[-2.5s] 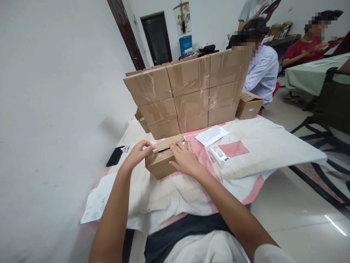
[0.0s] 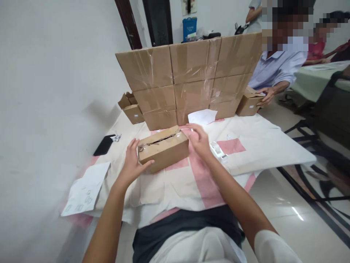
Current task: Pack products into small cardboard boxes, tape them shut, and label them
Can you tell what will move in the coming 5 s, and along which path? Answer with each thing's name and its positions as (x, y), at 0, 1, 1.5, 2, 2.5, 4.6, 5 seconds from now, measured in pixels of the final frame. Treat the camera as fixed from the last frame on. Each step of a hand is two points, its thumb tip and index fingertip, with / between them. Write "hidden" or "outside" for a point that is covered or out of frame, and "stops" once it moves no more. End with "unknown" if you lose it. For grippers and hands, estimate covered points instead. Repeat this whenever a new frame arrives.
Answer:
cardboard box with torn flaps: (164, 150) (158, 144) (158, 144) (158, 144) (158, 144) (158, 144) (154, 136)
sheet of label stickers: (202, 117) (200, 121) (197, 125) (198, 125) (198, 125) (199, 132) (199, 132)
small white label sticker: hidden hidden hidden hidden hidden (209, 120) (179, 138)
left hand: (152, 159)/(138, 138) (215, 148)/(217, 149) (204, 133)/(197, 130) (204, 135)/(200, 133) (202, 134)/(201, 133) unknown
right hand: (190, 131)/(185, 124) (207, 125)/(208, 117) (204, 129)/(202, 130) (203, 132)/(204, 134) (204, 133)/(203, 135) (210, 124)/(210, 117) (180, 140)/(179, 132)

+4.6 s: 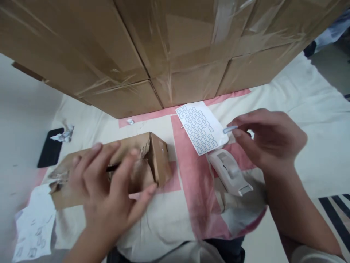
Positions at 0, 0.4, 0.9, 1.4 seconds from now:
cardboard box with torn flaps: (118, 167) (101, 163) (102, 161) (107, 164)
small white label sticker: (230, 129) (152, 174) (155, 161) (155, 161)
right hand: (232, 136)/(238, 125) (157, 173)/(153, 158) (159, 164)/(156, 153) (160, 163)/(155, 151)

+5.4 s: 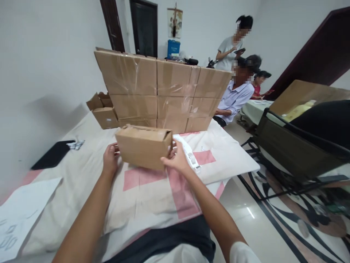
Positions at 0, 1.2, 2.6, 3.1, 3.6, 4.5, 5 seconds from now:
cardboard box with notched flaps: (103, 111) (103, 111) (90, 107) (77, 101) (102, 115) (159, 144) (153, 142)
pink and white wipes pack: hidden hidden (118, 122) (110, 132) (96, 152) (146, 183) (161, 181)
left hand: (113, 145)/(118, 146) (110, 133)/(101, 131) (105, 125)/(80, 120) (93, 125)/(64, 117) unknown

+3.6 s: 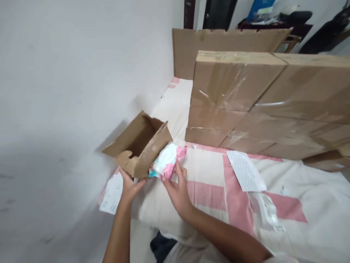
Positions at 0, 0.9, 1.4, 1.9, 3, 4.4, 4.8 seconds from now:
cardboard box with notched flaps: (176, 122) (233, 183) (226, 177) (210, 184) (224, 180) (219, 171) (217, 174)
pink and white wipes pack: (167, 161) (205, 209) (239, 240) hidden (219, 172) hidden (218, 171)
right hand: (165, 176)/(176, 159) (208, 229)/(202, 197) outside/(233, 205) unknown

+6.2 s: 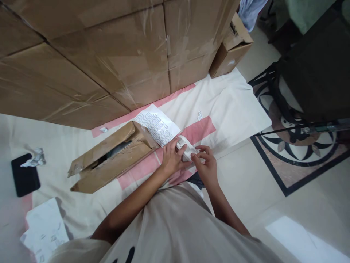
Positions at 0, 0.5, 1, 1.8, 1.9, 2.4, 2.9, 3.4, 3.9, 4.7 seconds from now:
strip of clear tape: hidden hidden hidden hidden hidden hidden hidden (194, 160) (192, 167) (156, 180)
left hand: (191, 160)/(185, 146) (192, 161)/(185, 145) (193, 161)/(186, 144) (193, 161)/(186, 142) (193, 161)/(186, 142) (194, 162)/(186, 142) (193, 161)/(186, 143) (192, 162)/(187, 144) (194, 163)/(188, 144) (151, 184)/(151, 183)
right hand: (192, 154)/(193, 162) (193, 158)/(198, 170) (194, 158)/(203, 169) (194, 159)/(200, 171) (194, 159)/(200, 171) (194, 159)/(200, 171) (195, 159)/(200, 171) (194, 159)/(200, 170) (192, 167)/(197, 179) (154, 188)/(157, 195)

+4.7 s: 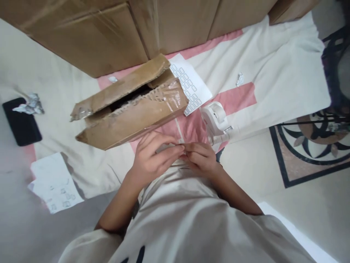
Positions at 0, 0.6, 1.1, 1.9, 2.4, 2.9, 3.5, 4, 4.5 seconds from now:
cardboard box with notched flaps: (131, 104) (131, 104) (131, 104) (138, 103) (138, 103) (131, 112) stops
sheet of label stickers: (191, 83) (191, 83) (191, 83) (191, 83) (191, 83) (191, 83) (190, 78) (202, 116) (201, 129)
strip of clear tape: (183, 148) (165, 155) (119, 143) (115, 113) (118, 115) (122, 115) stops
left hand: (179, 151)/(182, 149) (158, 163)/(163, 161) (73, 166)/(77, 169) (100, 118)/(87, 114) (114, 120)/(94, 104) (100, 119)/(80, 97) (121, 147)/(110, 127) (208, 146)/(201, 136) (202, 145)/(198, 140)
right hand: (181, 156)/(186, 165) (164, 164)/(170, 172) (144, 136)/(150, 141) (128, 118)/(119, 102) (129, 117)/(118, 102) (191, 111)/(182, 103) (212, 87)/(216, 91) (214, 146)/(213, 145) (209, 147)/(206, 149)

